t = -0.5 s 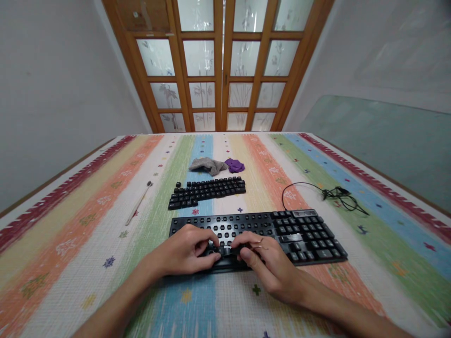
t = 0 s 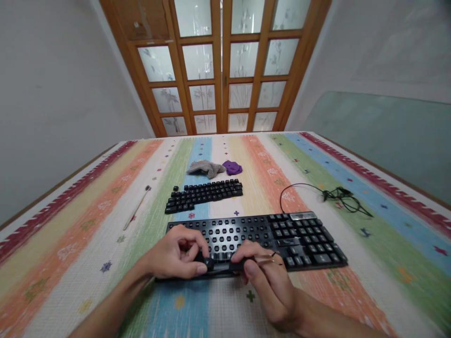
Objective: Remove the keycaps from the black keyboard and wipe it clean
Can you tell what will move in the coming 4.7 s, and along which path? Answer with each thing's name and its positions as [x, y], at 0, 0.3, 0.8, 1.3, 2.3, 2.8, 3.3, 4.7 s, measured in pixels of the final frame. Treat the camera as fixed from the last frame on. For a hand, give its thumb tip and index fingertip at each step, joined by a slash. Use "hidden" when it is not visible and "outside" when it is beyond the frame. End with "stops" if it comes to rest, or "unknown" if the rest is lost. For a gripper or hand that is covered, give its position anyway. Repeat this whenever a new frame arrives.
keycap puller: [261, 261] [261, 272] [259, 256] [246, 249] [250, 252] [249, 254] [249, 255] [216, 254]
black keycap: [210, 262] [207, 265] [213, 263] [217, 248] [197, 205] [198, 205] [197, 205] hidden
left hand: [206, 272]/[205, 263] [204, 270]/[205, 264] [207, 271]/[212, 265] [213, 252]/[217, 250] [196, 208]/[195, 207] [196, 208]/[195, 206] [195, 208]/[194, 207] [203, 228]/[202, 227]
right hand: [249, 265]/[234, 266] [244, 274]/[232, 274] [247, 260]/[236, 267] [236, 252]/[226, 256] [238, 256]/[229, 258] [237, 258]/[229, 260] [235, 260]/[228, 262] [207, 264]/[209, 265]

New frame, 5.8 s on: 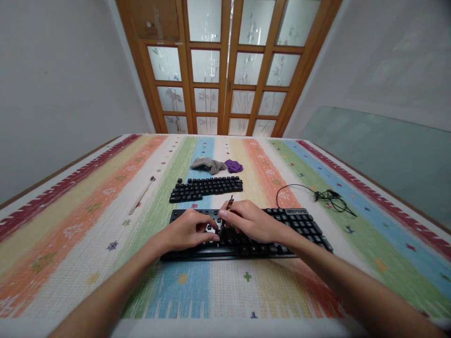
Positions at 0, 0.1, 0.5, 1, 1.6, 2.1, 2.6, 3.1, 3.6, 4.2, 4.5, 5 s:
keycap puller: [227, 210] [228, 211] [233, 209] [246, 213] [252, 213] [250, 215] [249, 215] [247, 219] [239, 222] [222, 212] [227, 210] [240, 208]
black keycap: [218, 232] [217, 233] [212, 221] [205, 195] [205, 194] [205, 195] [205, 196] [205, 196] hidden hidden hidden hidden
black keycap: hidden hidden hidden [222, 241] [222, 241] [222, 241] [222, 241] [222, 241] [222, 241] [222, 241] [220, 237] [227, 229]
left hand: [220, 238]/[216, 234] [218, 239]/[214, 236] [211, 225]/[209, 222] [202, 198]/[201, 197] [201, 197]/[200, 196] [201, 197]/[201, 197] [201, 197]/[200, 197] [202, 198]/[201, 197] [209, 217]/[206, 214] [209, 219]/[209, 215] [206, 221]/[210, 214] [225, 233]/[224, 229]
right hand: [219, 213]/[224, 227] [220, 214]/[227, 229] [225, 215]/[233, 230] [237, 220]/[239, 232] [243, 222]/[243, 231] [240, 224]/[241, 233] [239, 224]/[238, 233] [237, 226]/[233, 229] [229, 228]/[231, 240] [214, 218]/[220, 231] [221, 205]/[221, 219] [232, 212]/[231, 226]

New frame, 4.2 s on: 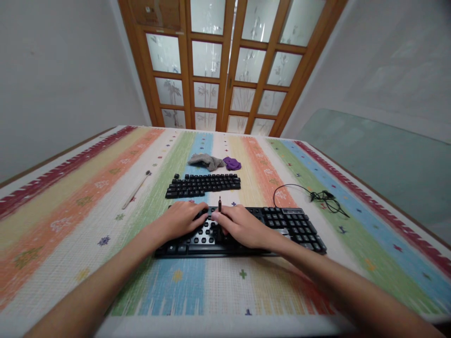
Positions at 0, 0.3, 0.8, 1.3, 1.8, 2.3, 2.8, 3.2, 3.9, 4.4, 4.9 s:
keycap puller: [220, 209] [226, 207] [239, 206] [241, 210] [249, 208] [255, 207] [255, 207] [255, 216] [242, 225] [229, 212] [233, 205]
black keycap: [219, 238] [218, 235] [225, 226] [219, 231] [207, 193] [207, 193] [207, 192] hidden hidden hidden hidden
left hand: [206, 216]/[206, 212] [203, 218]/[207, 211] [222, 231]/[221, 227] [220, 232]/[217, 234] [205, 195]/[202, 194] [206, 195]/[201, 195] [206, 194]/[204, 192] [204, 194]/[203, 192] [215, 216]/[210, 212] [215, 220]/[210, 216] [214, 221]/[209, 215]
right hand: [212, 216]/[218, 229] [220, 203]/[219, 216] [231, 210]/[230, 224] [233, 218]/[228, 224] [241, 214]/[234, 217] [245, 212]/[237, 213] [245, 212]/[237, 213] [245, 223]/[238, 223] [233, 231]/[231, 242] [222, 218]/[229, 233] [226, 210]/[225, 223]

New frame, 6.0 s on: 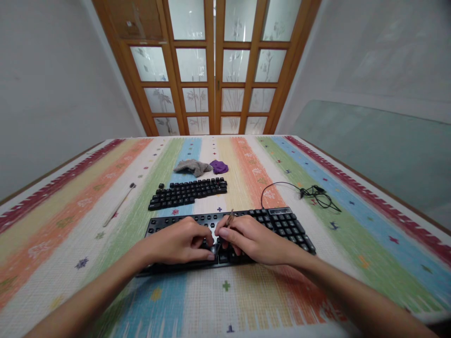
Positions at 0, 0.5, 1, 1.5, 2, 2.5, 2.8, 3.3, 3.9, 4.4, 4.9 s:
keycap puller: [228, 221] [232, 219] [234, 224] [234, 225] [234, 226] [236, 224] [234, 231] [229, 229] [219, 211] [227, 211] [235, 214]
black keycap: [213, 250] [203, 211] [199, 198] [198, 199] [197, 199] hidden hidden hidden hidden hidden hidden
black keycap: hidden hidden hidden hidden hidden hidden hidden [213, 249] [216, 243] [217, 237] [222, 233]
left hand: [214, 258]/[209, 253] [203, 214]/[201, 210] [197, 202]/[193, 203] [196, 202]/[192, 202] [196, 202]/[193, 202] [195, 205]/[192, 202] [202, 221]/[198, 216] [202, 228]/[199, 220] [201, 228]/[199, 220] [212, 243]/[214, 237] [219, 239]/[218, 239]
right hand: [219, 232]/[222, 246] [222, 229]/[226, 243] [224, 233]/[227, 246] [223, 233]/[227, 248] [224, 234]/[225, 248] [224, 233]/[223, 241] [220, 239]/[220, 246] [219, 236]/[223, 252] [212, 215]/[215, 229] [219, 218]/[220, 230] [228, 220]/[225, 231]

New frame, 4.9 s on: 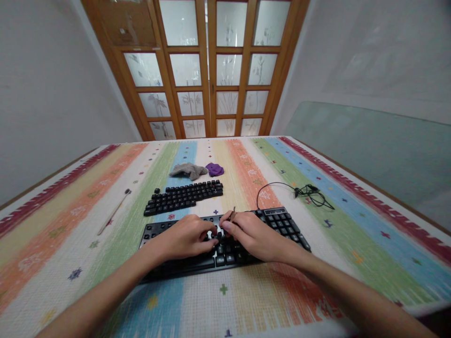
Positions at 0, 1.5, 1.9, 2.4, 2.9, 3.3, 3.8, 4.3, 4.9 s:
keycap puller: [230, 217] [237, 215] [239, 219] [236, 229] [220, 224] [225, 211] [229, 217] [238, 215] [243, 218]
black keycap: [218, 237] [198, 202] [199, 201] [198, 202] [198, 202] [198, 202] [198, 202] [198, 202] hidden
black keycap: hidden [220, 251] [220, 251] [220, 251] [220, 251] [217, 241] [218, 237] [220, 235] [205, 201]
left hand: [215, 242]/[215, 243] [196, 204]/[193, 206] [195, 205]/[192, 205] [202, 231]/[199, 224] [201, 232]/[198, 226] [203, 233]/[203, 220] [216, 245]/[217, 241] [217, 237]/[218, 236] [204, 204]/[200, 203]
right hand: [223, 223]/[221, 235] [228, 221]/[229, 235] [229, 225]/[231, 238] [225, 238]/[230, 252] [212, 229]/[219, 241] [217, 216]/[218, 227] [219, 225]/[220, 236] [229, 223]/[227, 233] [234, 227]/[233, 238]

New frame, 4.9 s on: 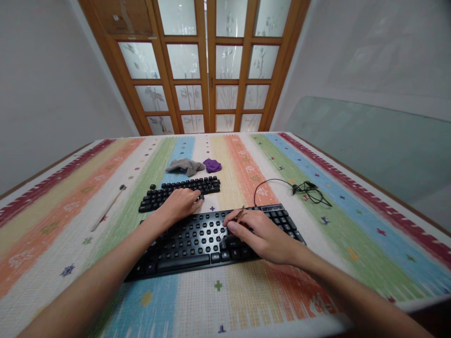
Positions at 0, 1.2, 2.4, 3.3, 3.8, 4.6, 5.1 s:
keycap puller: [239, 215] [244, 220] [223, 241] [239, 204] [243, 212] stops
black keycap: hidden hidden hidden [225, 229] [227, 232] [226, 227] [215, 210]
left hand: [201, 200]/[197, 200] [197, 200]/[194, 197] [197, 203]/[197, 198] [211, 220]/[215, 210] [227, 242]/[225, 233] [223, 233]/[223, 229] [213, 213]/[213, 210]
right hand: [229, 224]/[228, 236] [235, 228]/[231, 236] [217, 249]/[218, 252] [229, 208]/[229, 221] [233, 217]/[228, 228] [235, 217]/[231, 226] [237, 217]/[235, 227]

